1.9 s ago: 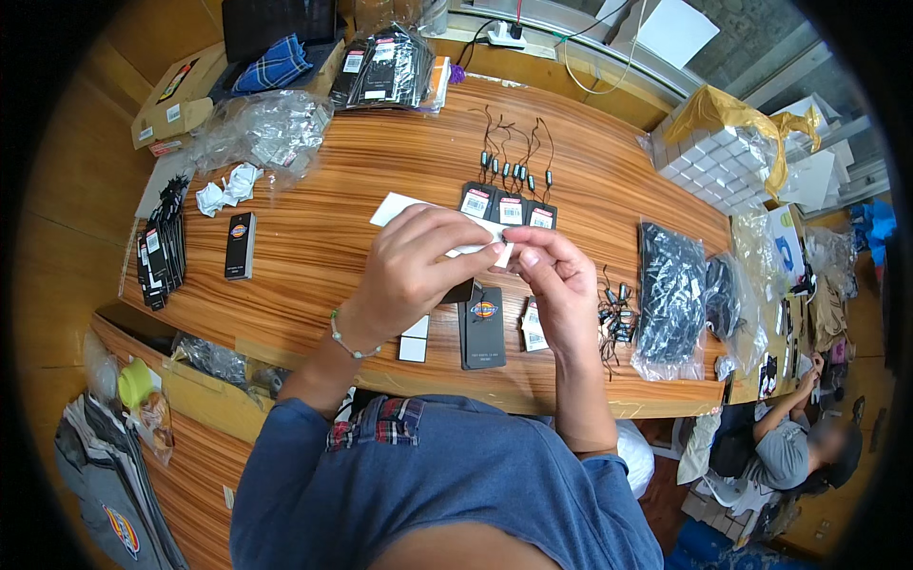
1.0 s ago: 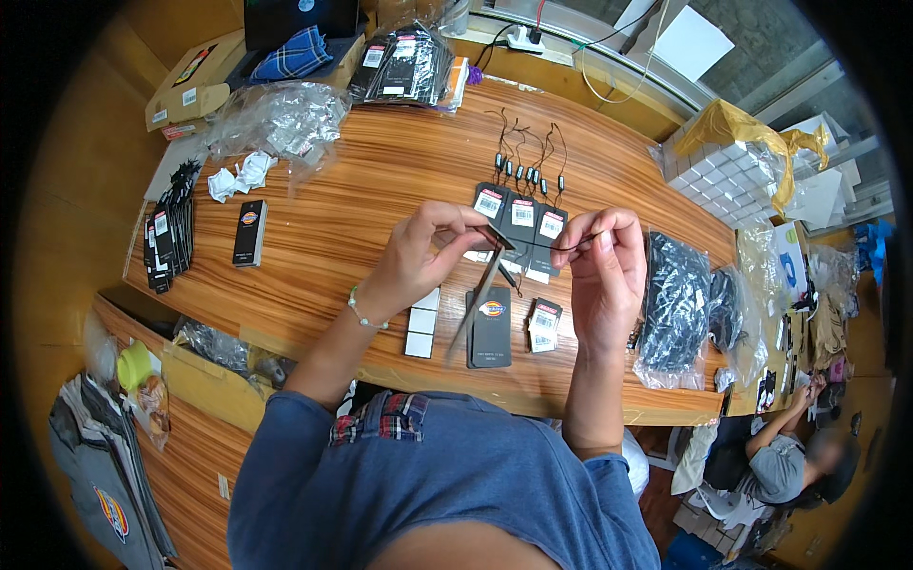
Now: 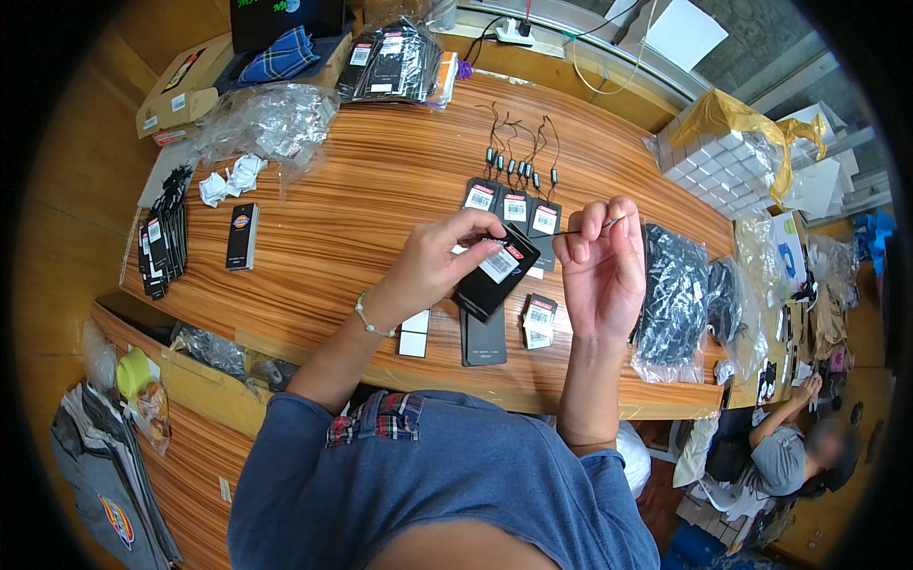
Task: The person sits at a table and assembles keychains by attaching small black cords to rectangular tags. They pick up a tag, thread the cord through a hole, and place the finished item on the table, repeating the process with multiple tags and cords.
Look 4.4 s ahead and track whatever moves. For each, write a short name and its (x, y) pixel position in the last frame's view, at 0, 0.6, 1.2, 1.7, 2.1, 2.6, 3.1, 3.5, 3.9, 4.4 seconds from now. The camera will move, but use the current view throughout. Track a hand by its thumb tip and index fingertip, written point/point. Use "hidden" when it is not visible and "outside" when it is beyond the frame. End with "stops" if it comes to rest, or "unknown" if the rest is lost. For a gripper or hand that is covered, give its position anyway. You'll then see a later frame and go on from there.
bundle of black and white hang tags: (496, 272) (506, 249) (499, 280) (484, 292) (471, 285) (501, 308) (499, 279) (500, 332) (519, 325) (529, 318)
black cord with plastic seal: (549, 235) (518, 238) (517, 248) (526, 259) (517, 231) (559, 217) (554, 234) (579, 276) (596, 266) (614, 268)
left hand: (494, 250)/(497, 236) (501, 246)/(502, 225) (503, 250)/(508, 236) (516, 260)/(519, 249) (532, 239)/(535, 218) (523, 254)/(527, 226) (521, 262)/(528, 233) (524, 329)/(538, 303) (529, 300)/(545, 277) (558, 336)/(569, 291)
right hand: (631, 221)/(620, 214) (530, 254)/(545, 230) (528, 257)/(547, 238) (531, 260)/(551, 245) (522, 247)/(515, 234) (564, 221)/(558, 211) (603, 205)/(588, 203) (650, 217)/(633, 216) (673, 221)/(658, 220) (688, 222)/(672, 222)

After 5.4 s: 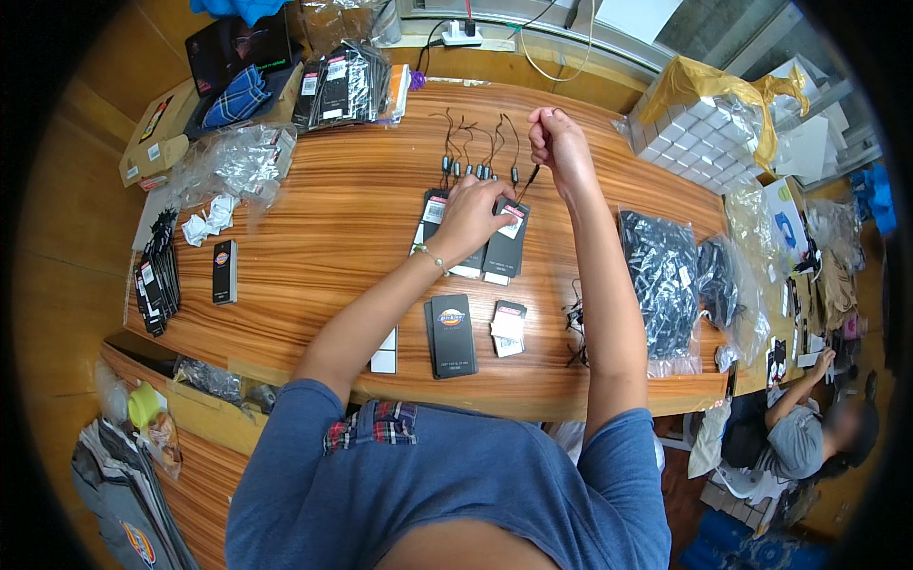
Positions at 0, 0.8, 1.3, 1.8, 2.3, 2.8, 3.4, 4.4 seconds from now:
black cord with plastic seal: (534, 174) (511, 174) (511, 177) (511, 177) (511, 177) (516, 173) (520, 179) (513, 178)
black logo hang tag: (454, 335) (454, 335) (454, 335) (448, 333) (452, 322) (430, 305) (416, 305) (434, 346)
small barcode tag: (509, 322) (509, 322) (509, 322) (511, 315) (504, 314) (432, 286) (420, 294) (434, 329)
left hand: (512, 220)/(507, 199) (397, 268)/(390, 251) (448, 335)/(436, 278) (446, 326)/(439, 297) (459, 308)/(462, 284) (425, 290)/(423, 266) (414, 303)/(413, 277) (425, 331)/(424, 304)
right hand: (545, 110)/(533, 120) (507, 118)/(504, 121) (517, 289)/(527, 272) (522, 316)/(531, 299) (511, 308)/(517, 298) (525, 159)/(524, 158) (520, 129)/(510, 124) (490, 336)/(496, 324)

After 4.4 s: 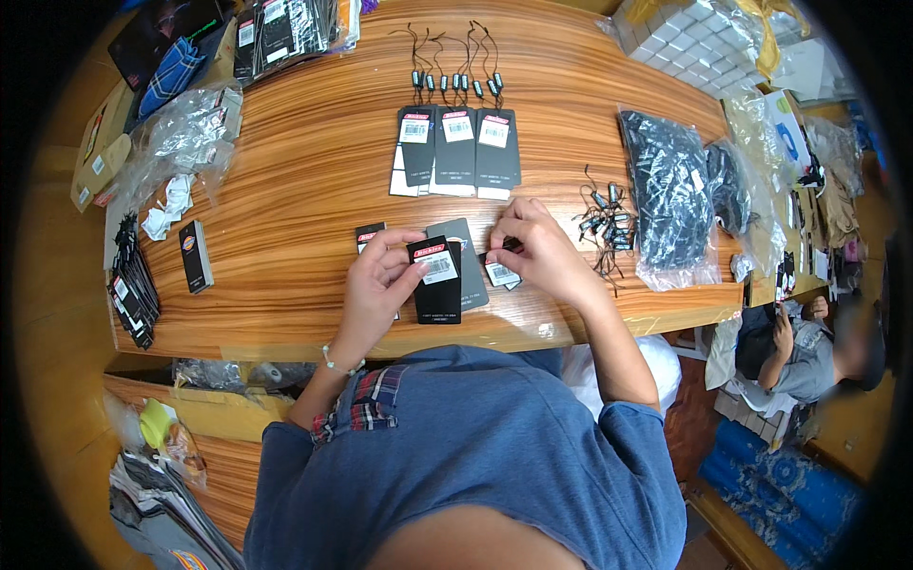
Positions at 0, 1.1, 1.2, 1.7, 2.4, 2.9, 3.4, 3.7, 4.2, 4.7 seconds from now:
black logo hang tag: (438, 282) (447, 279) (451, 279) (461, 281) (506, 282) (530, 278) (531, 273) (527, 277) (520, 271) (506, 285)
small barcode tag: (434, 262) (444, 257) (450, 259) (460, 260) (511, 264) (539, 261) (542, 266) (539, 268) (523, 268) (514, 282)
black cord with plastic seal: hidden hidden hidden (646, 224) (650, 222) (609, 224) (558, 225) (553, 230) (535, 235) (539, 247)
left hand: (424, 266)/(418, 235) (435, 264)/(432, 232) (439, 264)/(437, 233) (450, 263)/(450, 234) (497, 265)/(506, 240) (526, 260)/(539, 239) (530, 261)/(545, 242) (529, 265)/(544, 249) (516, 267)/(532, 252) (512, 280)/(529, 265)
right hand: (497, 259)/(502, 245) (603, 226)/(612, 231) (601, 225)/(610, 230) (650, 226)/(652, 232) (658, 230)/(661, 198) (613, 229)/(612, 213) (553, 238)/(563, 224) (557, 236)/(552, 226) (548, 230)/(535, 226) (646, 185)/(625, 184)

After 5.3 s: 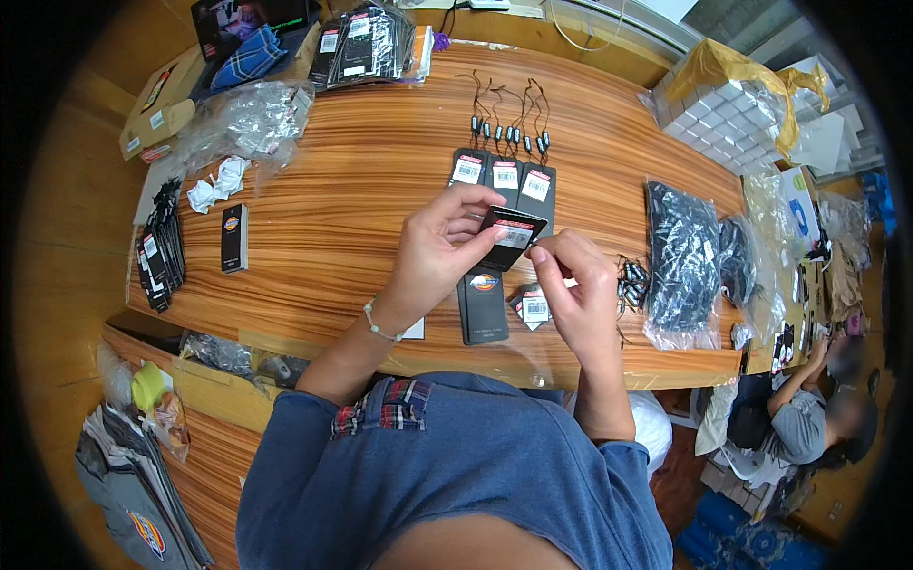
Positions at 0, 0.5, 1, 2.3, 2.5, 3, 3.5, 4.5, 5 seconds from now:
black logo hang tag: (508, 241) (511, 237) (522, 237) (522, 259) (516, 272) (502, 301) (539, 238) (523, 246) (518, 251)
small barcode tag: (514, 232) (514, 230) (523, 236) hidden hidden (509, 291) (533, 225) (522, 249) hidden
black cord with plastic seal: (532, 248) (557, 278) (560, 275) (539, 248) (536, 257) (540, 265) (595, 277) (537, 240) (537, 236)
narrow tag with white panels: (414, 326) (414, 326) (414, 326) (414, 326) (414, 326) (414, 326) (414, 326) (495, 252) (505, 247)
left hand: (501, 232)/(499, 201) (503, 233)/(500, 204) (514, 241)/(517, 220) (516, 263)/(530, 248) (514, 269)/(531, 259) (498, 285)/(510, 254) (415, 299)/(404, 243) (511, 248)/(504, 228) (516, 257)/(519, 233)
right hand: (538, 252)/(539, 256) (531, 247)/(535, 252) (538, 242)/(542, 249) (537, 261)/(543, 255) (544, 254)/(542, 257) (640, 235)/(625, 237) (620, 270)/(626, 238) (540, 252)/(546, 249) (543, 244)/(552, 243)

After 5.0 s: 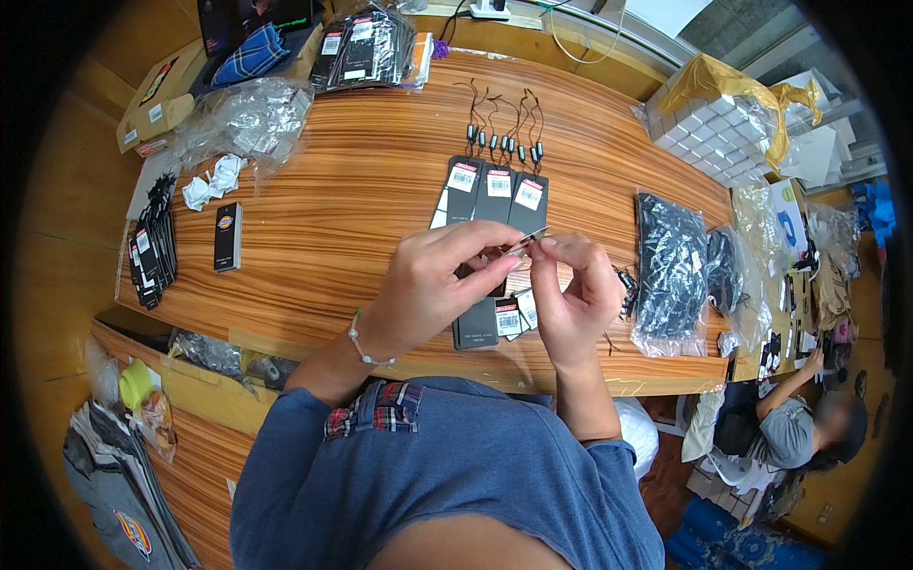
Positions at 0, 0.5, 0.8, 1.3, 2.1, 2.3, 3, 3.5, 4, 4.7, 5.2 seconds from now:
black logo hang tag: (514, 256) (517, 269) (504, 277) (483, 288) (507, 296) (514, 278) (495, 269) (503, 258) (495, 306) stops
small barcode tag: hidden hidden hidden hidden (519, 276) (524, 268) hidden hidden (497, 301) hidden hidden
black cord with plastic seal: (532, 242) (538, 240) (534, 227) (550, 235) (556, 242) (555, 245) (514, 241) (501, 233) (508, 263) (512, 258) (505, 266)
narrow tag with white panels: (502, 252) (515, 252) (522, 232) (458, 205) (477, 262) (474, 253) hidden hidden hidden hidden hidden
left hand: (512, 263)/(515, 239) (513, 262)/(521, 240) (511, 255)/(522, 240) (492, 258)/(507, 249) (511, 259)/(506, 248) (517, 263)/(509, 249) (508, 253)/(514, 231) (501, 247)/(505, 221) (486, 262)/(492, 255) (487, 257)/(496, 251) (489, 263)/(489, 256)
right hand: (538, 250)/(546, 250) (537, 248)/(549, 243) (540, 239)/(542, 218) (576, 218)/(577, 216) (650, 221)/(641, 211) (649, 230)/(639, 216) (525, 261)/(537, 236) (525, 259)/(536, 232) (523, 279)/(533, 263) (523, 273)/(537, 255) (523, 278)/(534, 262)

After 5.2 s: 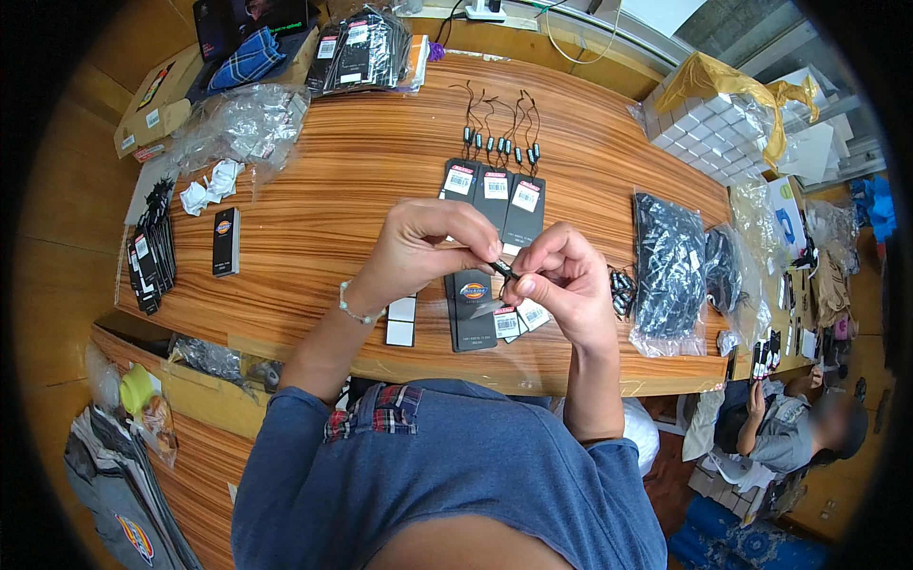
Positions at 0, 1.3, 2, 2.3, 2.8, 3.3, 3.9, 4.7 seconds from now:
black logo hang tag: (492, 308) (521, 311) (469, 226) (451, 197) stops
small barcode tag: hidden hidden (483, 207) (455, 174) stops
black cord with plastic seal: (502, 269) (564, 234) (545, 162) (489, 123) (475, 138) stops
narrow tag with white panels: hidden (511, 314) (439, 264) (435, 230) (444, 231) stops
black logo hang tag: (474, 309) (474, 309) (474, 309) (474, 309) (474, 309) (474, 309) (472, 304) (505, 317)
small barcode tag: (532, 312) (532, 312) (532, 312) (532, 312) (532, 312) (532, 312) (516, 306) (512, 303)
left hand: (486, 267)/(486, 259) (520, 316)/(516, 253) (490, 206)/(493, 174) (460, 173)/(458, 152) (458, 175)/(447, 144) (439, 249)/(436, 209) (469, 301)/(461, 261) (507, 304)/(514, 277)
right hand: (520, 281)/(531, 265) (566, 246)/(552, 242) (575, 135)/(556, 137) (538, 57)/(521, 65) (485, 71)/(479, 82) (515, 90)/(519, 80) (513, 322)/(510, 296) (541, 310)/(554, 292)

